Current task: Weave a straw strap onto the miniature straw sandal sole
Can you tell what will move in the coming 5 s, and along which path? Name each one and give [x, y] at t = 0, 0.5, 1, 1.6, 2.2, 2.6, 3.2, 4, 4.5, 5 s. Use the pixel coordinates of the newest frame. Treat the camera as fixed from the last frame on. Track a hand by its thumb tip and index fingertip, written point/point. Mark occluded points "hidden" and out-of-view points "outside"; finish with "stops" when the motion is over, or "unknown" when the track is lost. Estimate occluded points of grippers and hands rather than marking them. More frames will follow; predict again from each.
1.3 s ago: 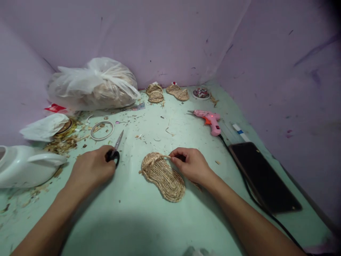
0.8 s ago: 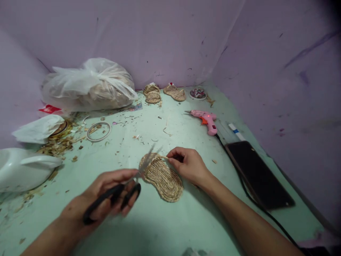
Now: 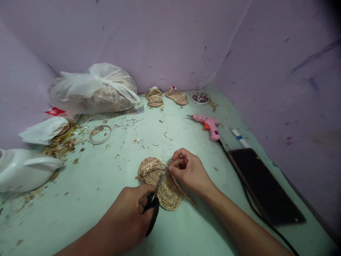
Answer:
black-handled scissors: [156, 194] [153, 196] [154, 190] [153, 198] [154, 200] [153, 202] [139, 205] [122, 209] [112, 186] [115, 185]
short piece of straw cord: [189, 199] [186, 202] [184, 193] hidden hidden hidden hidden hidden hidden hidden
left hand: [157, 208]/[155, 213] [152, 209]/[156, 207] [155, 203]/[156, 204] [147, 214]/[155, 216] [147, 224]/[157, 223] [149, 226]/[159, 226] unknown
right hand: [170, 171]/[173, 161] [166, 177]/[173, 163] [161, 175]/[165, 176] [163, 181]/[165, 188] [164, 184]/[167, 189] [164, 188]/[168, 192] [162, 188]/[163, 196] [168, 166]/[162, 166] [166, 166]/[162, 168] [165, 168]/[163, 168]

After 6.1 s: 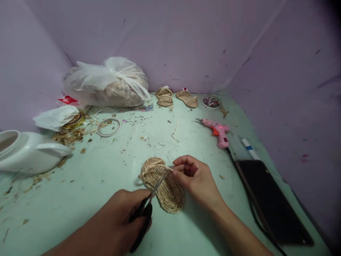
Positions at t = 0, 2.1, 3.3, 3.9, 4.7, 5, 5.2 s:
woven straw sandal sole with strap: [163, 184] [163, 185] [167, 187] [151, 177] [154, 179] [156, 181] [157, 180]
thin white tape roll: [109, 127] [109, 127] [109, 127] [107, 127] [142, 136] [149, 141] [152, 140]
right hand: [172, 172]/[175, 166] [191, 152]/[186, 148] [163, 147]/[161, 151] [156, 153]/[156, 155] [155, 155]/[155, 155] stops

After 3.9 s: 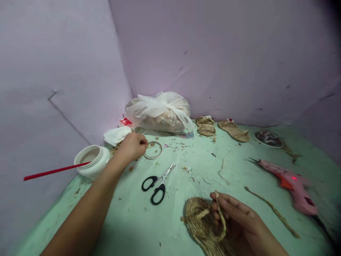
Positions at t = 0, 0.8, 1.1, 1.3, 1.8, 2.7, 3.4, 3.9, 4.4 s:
woven straw sandal sole with strap: [207, 228] [214, 234] [218, 239] [219, 239] [228, 245] [221, 240] [229, 249] [227, 247] [226, 247]
thin white tape roll: [152, 149] [189, 167] [197, 174] [202, 175] [203, 179] [198, 183] [202, 180] stops
left hand: [144, 147]/[147, 149] [184, 176]/[184, 178] [191, 183]/[192, 187] [192, 185]/[197, 192] [187, 185]/[199, 192] [192, 185]/[199, 185] [195, 193]/[205, 200] [201, 195]/[205, 202] [196, 193]/[207, 199]
right hand: [215, 198]/[211, 198] [218, 203]/[211, 198] [217, 206]/[213, 202] [219, 205]/[216, 201] [226, 199]/[222, 205] [214, 210]/[216, 209] [229, 197]/[226, 195] [225, 198]/[219, 188] [226, 194]/[223, 196]

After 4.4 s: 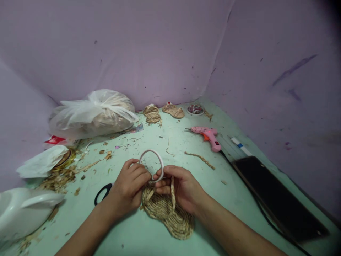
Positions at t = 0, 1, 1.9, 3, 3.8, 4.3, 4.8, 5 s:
thin white tape roll: [151, 166] [151, 165] [146, 168] [145, 171] [111, 161] [107, 163] stops
small white strip of tape: hidden hidden hidden [157, 180] [157, 180] [162, 189] [168, 198] [161, 194]
left hand: [143, 181]/[152, 182] [141, 181]/[150, 179] [146, 181]/[152, 182] [145, 179]/[152, 185] [118, 161]/[120, 160] [144, 183]/[144, 191] [168, 200]/[166, 205] [164, 197]/[160, 200]
right hand: [163, 170]/[158, 174] [169, 176]/[161, 171] [159, 173]/[159, 175] [158, 179]/[162, 183] [157, 177]/[160, 182] [167, 164]/[164, 156] [178, 159]/[162, 157] [166, 171]/[161, 171]

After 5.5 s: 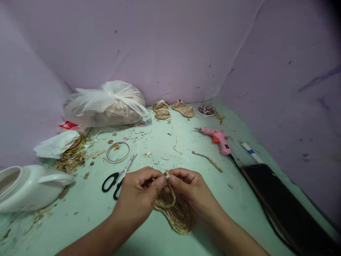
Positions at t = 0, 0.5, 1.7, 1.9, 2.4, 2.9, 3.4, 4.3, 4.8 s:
woven straw sandal sole with strap: [174, 206] [172, 208] [172, 205] [172, 206] [172, 208] [173, 206] [161, 200] [174, 208] [172, 204]
left hand: [165, 179]/[167, 190] [166, 179]/[164, 188] [167, 179]/[162, 188] [168, 181]/[167, 192] [165, 183]/[165, 192] [165, 182]/[164, 189] [164, 176]/[165, 180] [160, 179]/[162, 183] [163, 177]/[165, 183]
right hand: [168, 176]/[166, 179] [163, 185]/[165, 180] [170, 177]/[172, 180] [164, 183]/[167, 184] [160, 191]/[167, 186] [169, 177]/[167, 180] [171, 193]/[160, 185] [167, 180]/[166, 179] [168, 177]/[169, 173]

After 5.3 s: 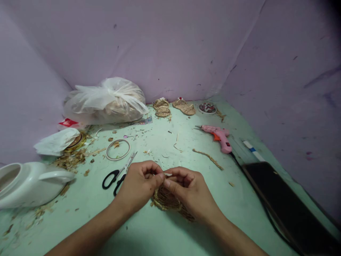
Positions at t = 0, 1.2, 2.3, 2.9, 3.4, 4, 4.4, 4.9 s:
woven straw sandal sole with strap: [170, 201] [167, 200] [170, 202] [172, 202] [172, 198] [183, 202] [180, 202] [180, 201]
small white strip of tape: [167, 175] hidden hidden [169, 177] [177, 169] [173, 181] [191, 189] hidden
left hand: [165, 176]/[162, 180] [165, 181]/[167, 188] [160, 185]/[164, 189] [163, 183]/[166, 186] [163, 172]/[161, 177] [179, 203]/[175, 212] [171, 189]/[168, 197] [172, 182]/[167, 194]
right hand: [162, 182]/[163, 178] [169, 184]/[162, 184] [167, 183]/[163, 182] [170, 177]/[172, 180] [179, 166]/[181, 172] [172, 175]/[172, 178] [187, 181]/[187, 184] [196, 152]/[195, 150]

